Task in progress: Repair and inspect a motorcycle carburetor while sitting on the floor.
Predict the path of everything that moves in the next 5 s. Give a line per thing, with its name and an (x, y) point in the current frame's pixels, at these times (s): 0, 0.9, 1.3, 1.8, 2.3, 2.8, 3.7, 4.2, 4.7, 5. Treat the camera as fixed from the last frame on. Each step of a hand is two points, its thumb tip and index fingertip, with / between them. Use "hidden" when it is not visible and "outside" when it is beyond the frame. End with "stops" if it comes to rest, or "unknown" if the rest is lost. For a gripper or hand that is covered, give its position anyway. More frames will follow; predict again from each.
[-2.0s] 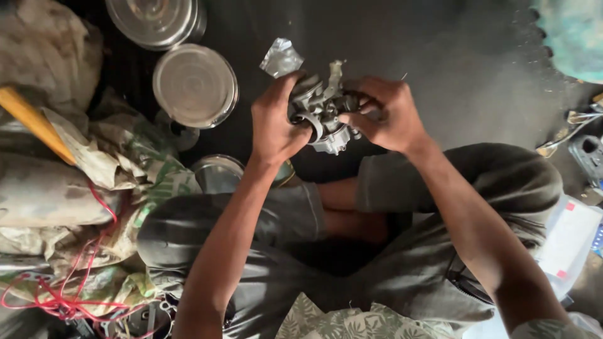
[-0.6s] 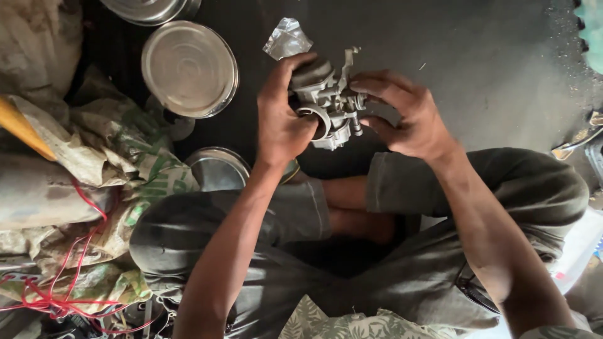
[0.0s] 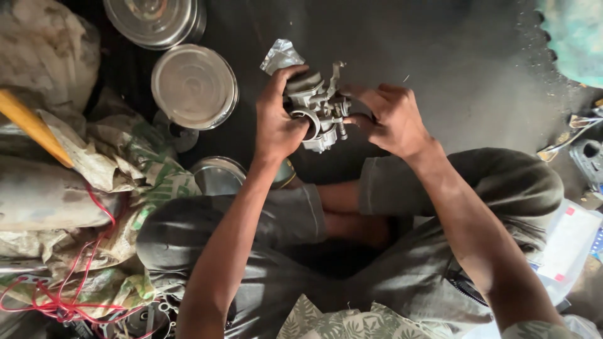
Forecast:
left hand: (307, 109)/(307, 69) (302, 111)/(296, 72) (308, 114)/(306, 73) (320, 117)/(315, 80) (315, 118)/(312, 80) (316, 114)/(312, 79) (307, 118)/(311, 79) stops
right hand: (346, 121)/(346, 90) (333, 123)/(337, 97) (336, 117)/(337, 99) (343, 119)/(341, 111) (336, 118)/(342, 111) (336, 112)/(343, 105) (342, 103)/(341, 101) stops

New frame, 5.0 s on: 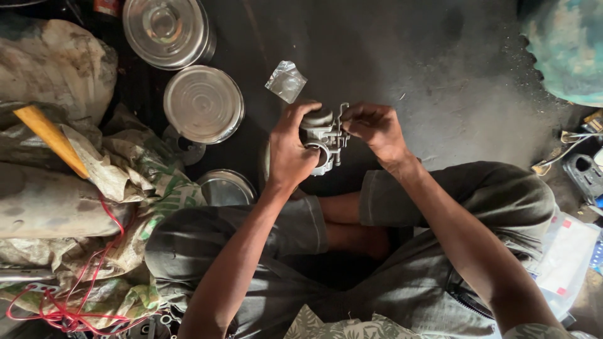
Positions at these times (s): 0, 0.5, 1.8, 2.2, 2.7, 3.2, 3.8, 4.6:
grey metal motorcycle carburetor: (322, 139) (323, 141) (313, 133) (312, 133) (313, 135) (323, 144) (316, 137) (314, 138)
left hand: (311, 139)/(318, 106) (309, 141)/(318, 106) (303, 130)/(300, 100) (301, 131)/(299, 98) (300, 135)/(299, 100) (310, 140)/(311, 107) (305, 133)/(302, 100) (300, 135)/(299, 103)
right hand: (348, 124)/(343, 119) (343, 122)/(343, 124) (335, 139)/(340, 117) (331, 138)/(335, 119) (336, 143)/(338, 118) (347, 116)/(354, 117) (337, 146)/(350, 130) (342, 148)/(342, 127)

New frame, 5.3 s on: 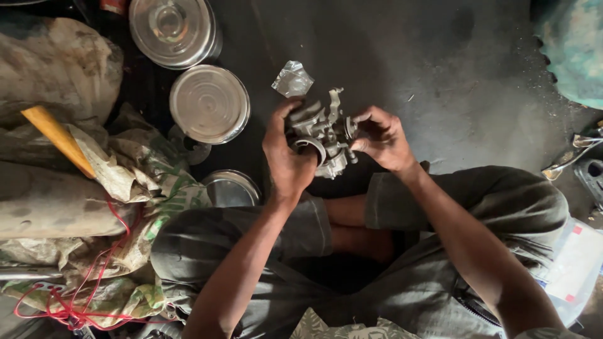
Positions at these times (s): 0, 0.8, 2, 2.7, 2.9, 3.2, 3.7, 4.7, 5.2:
grey metal motorcycle carburetor: (321, 137) (321, 136) (335, 119) (327, 138) (329, 141) (328, 144) (335, 146) (337, 150) (337, 154)
left hand: (313, 133)/(299, 101) (315, 135)/(301, 102) (296, 115)/(286, 90) (320, 149)/(309, 121) (321, 156)/(301, 123) (326, 162)/(303, 128) (339, 178)/(312, 138) (347, 183)/(320, 147) (335, 189)/(314, 151)
right hand: (351, 146)/(354, 127) (346, 143)/(344, 117) (355, 126)/(369, 97) (357, 147)/(359, 117) (359, 153)/(359, 120) (366, 154)/(361, 125) (374, 151)/(363, 123) (375, 143)/(354, 132) (381, 162)/(367, 135)

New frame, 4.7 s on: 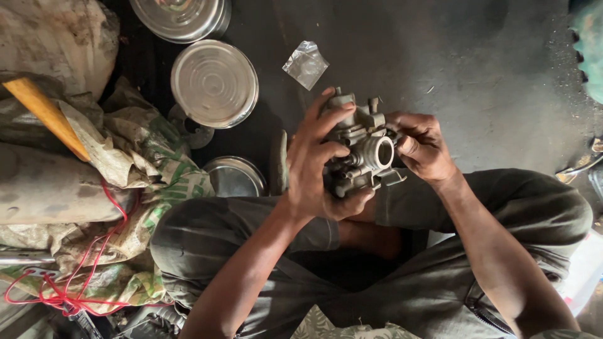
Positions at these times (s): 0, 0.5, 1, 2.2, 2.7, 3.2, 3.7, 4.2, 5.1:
grey metal motorcycle carburetor: (360, 147) (360, 152) (366, 168) (367, 168) (368, 170) (371, 168) (349, 138) (363, 156) (366, 157)
left hand: (372, 186)/(345, 144) (359, 194)/(337, 150) (355, 217)/(335, 172) (359, 220)/(337, 175) (361, 224)/(346, 175) (372, 212)/(356, 176) (301, 125)/(323, 102) (346, 144)/(345, 123) (353, 145)/(363, 120)
right hand: (403, 141)/(376, 125) (407, 162)/(391, 130) (410, 189)/(401, 143) (410, 193)/(404, 148) (420, 180)/(399, 151) (421, 165)/(389, 156) (394, 142)/(374, 127) (398, 114)/(386, 120) (369, 145)/(369, 123)

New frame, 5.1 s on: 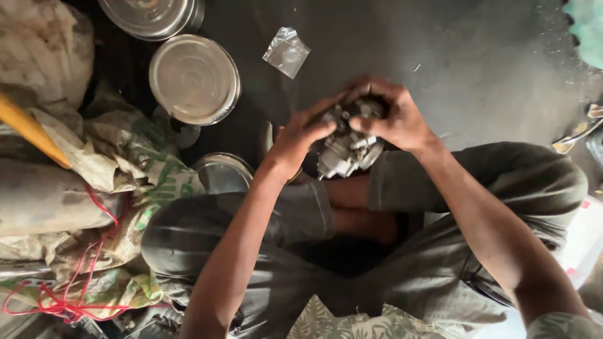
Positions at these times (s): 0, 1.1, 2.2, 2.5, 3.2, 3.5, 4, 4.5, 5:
grey metal motorcycle carburetor: (349, 137) (347, 119) (347, 121) (347, 123) (347, 126) (338, 142) stops
left hand: (334, 126)/(343, 99) (336, 111)/(328, 102) (337, 115)/(334, 99) (337, 120)/(334, 102) (333, 128)/(329, 113) (321, 141)/(320, 125) (325, 137)/(323, 120) (326, 139)/(327, 122) (324, 141)/(327, 122)
right hand: (349, 124)/(348, 102) (350, 122)/(343, 75) (350, 121)/(338, 92) (350, 122)/(341, 97) (341, 126)/(336, 99) (338, 141)/(320, 116) (345, 137)/(327, 113) (341, 138)/(324, 115) (345, 137)/(328, 118)

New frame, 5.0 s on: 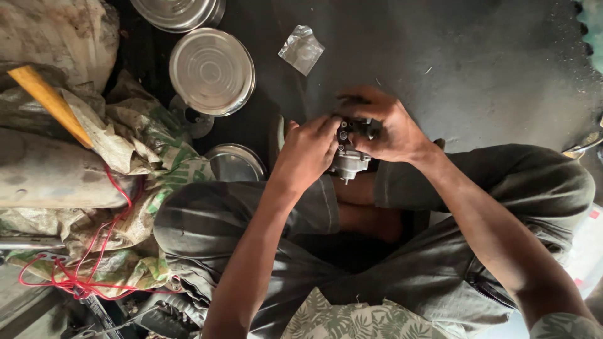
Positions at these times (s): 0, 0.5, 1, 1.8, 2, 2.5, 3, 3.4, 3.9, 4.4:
grey metal motorcycle carburetor: (351, 141) (354, 142) (355, 149) (362, 162) (362, 158) (349, 114) (355, 112) stops
left hand: (335, 140)/(339, 122) (338, 139)/(342, 118) (336, 141)/(340, 126) (347, 158)/(345, 146) (348, 158)/(341, 135) (338, 115)/(330, 103) (341, 114)/(336, 101) (339, 115)/(335, 102) (342, 117)/(338, 104) (343, 119)/(340, 104)
right hand: (356, 137)/(340, 117) (358, 138)/(339, 113) (358, 139)/(336, 117) (359, 158)/(345, 140) (359, 155)/(348, 136) (346, 120)/(353, 68) (352, 123)/(360, 61) (352, 122)/(357, 62) (350, 129)/(356, 66) (360, 123)/(358, 66)

